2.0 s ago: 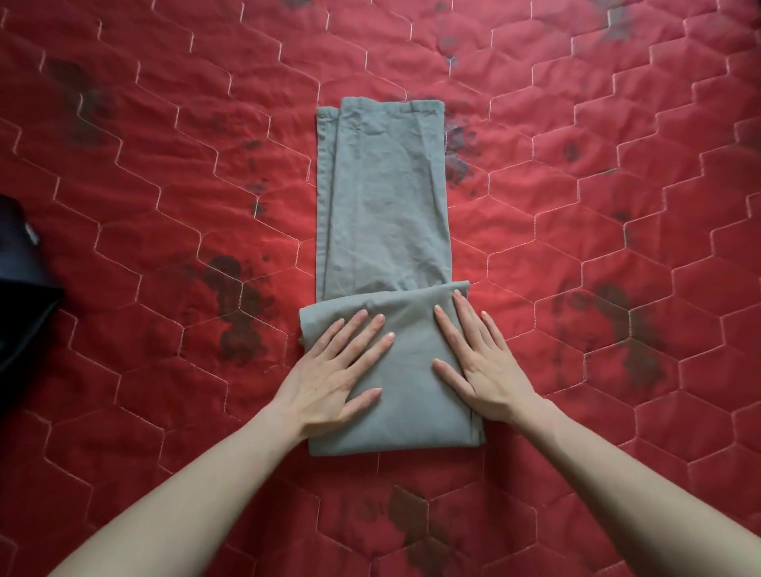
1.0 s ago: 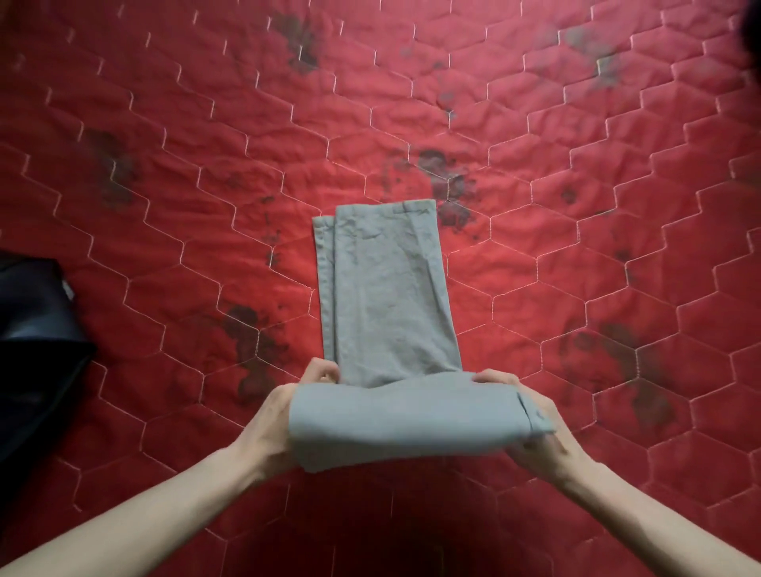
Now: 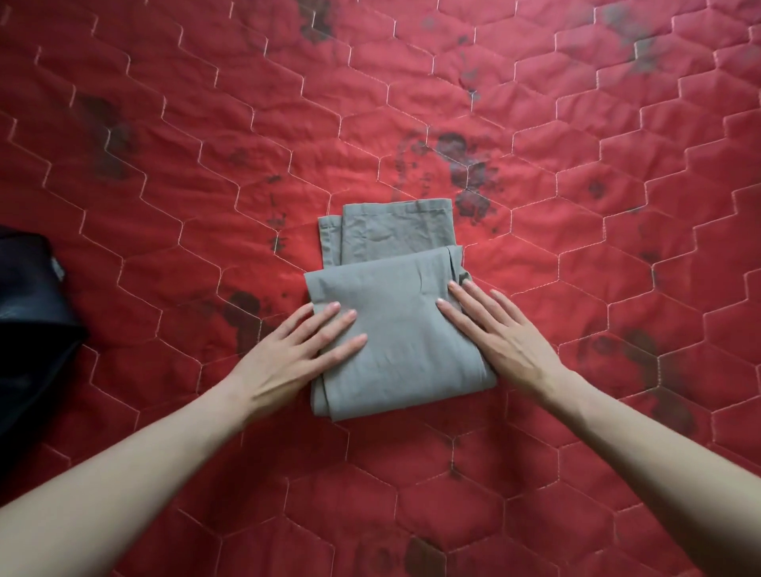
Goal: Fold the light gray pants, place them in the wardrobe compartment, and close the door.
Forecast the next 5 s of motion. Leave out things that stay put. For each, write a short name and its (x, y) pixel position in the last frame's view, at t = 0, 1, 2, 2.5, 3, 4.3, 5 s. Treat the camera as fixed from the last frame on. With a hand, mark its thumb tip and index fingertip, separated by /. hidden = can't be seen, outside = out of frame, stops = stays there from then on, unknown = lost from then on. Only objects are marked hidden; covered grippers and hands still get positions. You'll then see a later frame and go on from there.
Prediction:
light gray pants: (398, 319) (394, 304) (393, 313) (391, 324) (386, 342) hidden hidden
left hand: (307, 350)/(355, 331) (298, 288)/(310, 292) (377, 326)/(303, 300) (373, 324)/(334, 316) (353, 357)/(308, 325) unknown
right hand: (483, 333)/(449, 298) (471, 287)/(461, 311) (426, 313)/(476, 289) (427, 308)/(459, 304) (437, 336)/(471, 287) unknown

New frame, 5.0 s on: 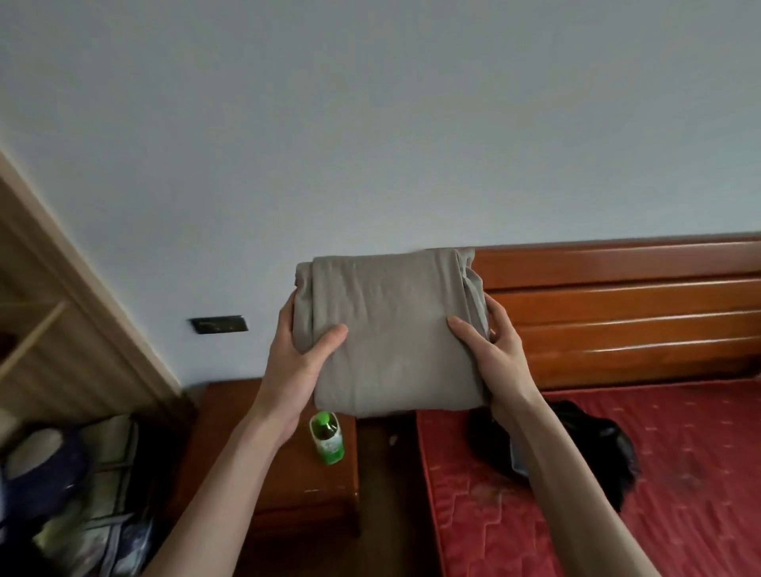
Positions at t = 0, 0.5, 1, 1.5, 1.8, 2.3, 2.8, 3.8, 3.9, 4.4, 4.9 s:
light gray pants: (395, 333) (227, 302) (13, 312) outside outside outside outside outside outside outside outside
left hand: (347, 328)/(317, 288) (172, 305)/(129, 286) outside outside outside outside outside outside outside outside unknown
right hand: (451, 318)/(471, 289) (269, 272)/(279, 251) (64, 266)/(74, 244) outside outside outside outside outside outside outside outside

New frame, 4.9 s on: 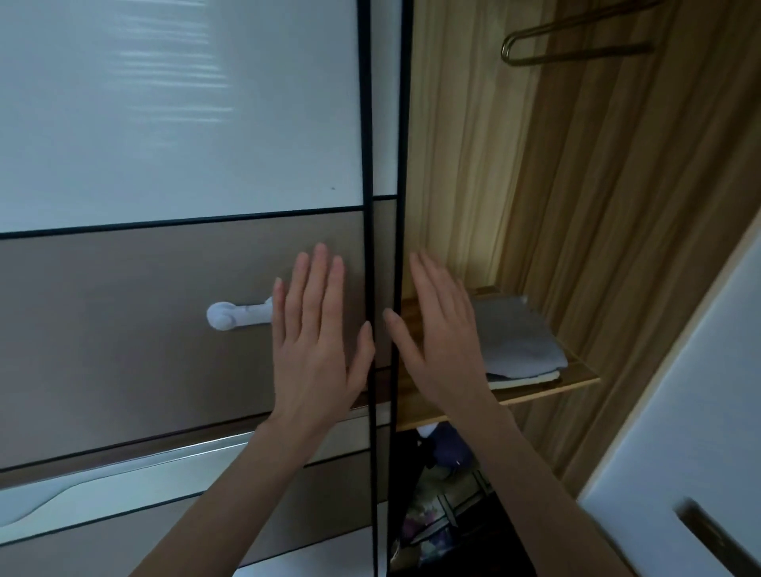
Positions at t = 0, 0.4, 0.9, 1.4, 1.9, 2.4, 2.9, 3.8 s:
white and brown sliding wardrobe door: (178, 315) (186, 310) (211, 313) (211, 317) (250, 310) (290, 308) (350, 299) (413, 292)
left hand: (356, 315)/(327, 263) (374, 332)/(359, 275) (422, 335)/(423, 289) (310, 326)/(302, 277) (355, 321)/(341, 265) (389, 320)/(389, 266) (360, 314)/(350, 262) (382, 331)/(371, 275)
right hand: (393, 309)/(418, 257) (356, 295)/(377, 239) (359, 270)/(380, 214) (442, 252)/(465, 202) (442, 255)/(464, 202) (471, 265)/(500, 216) (475, 269)/(494, 222) (526, 270)/(561, 223)

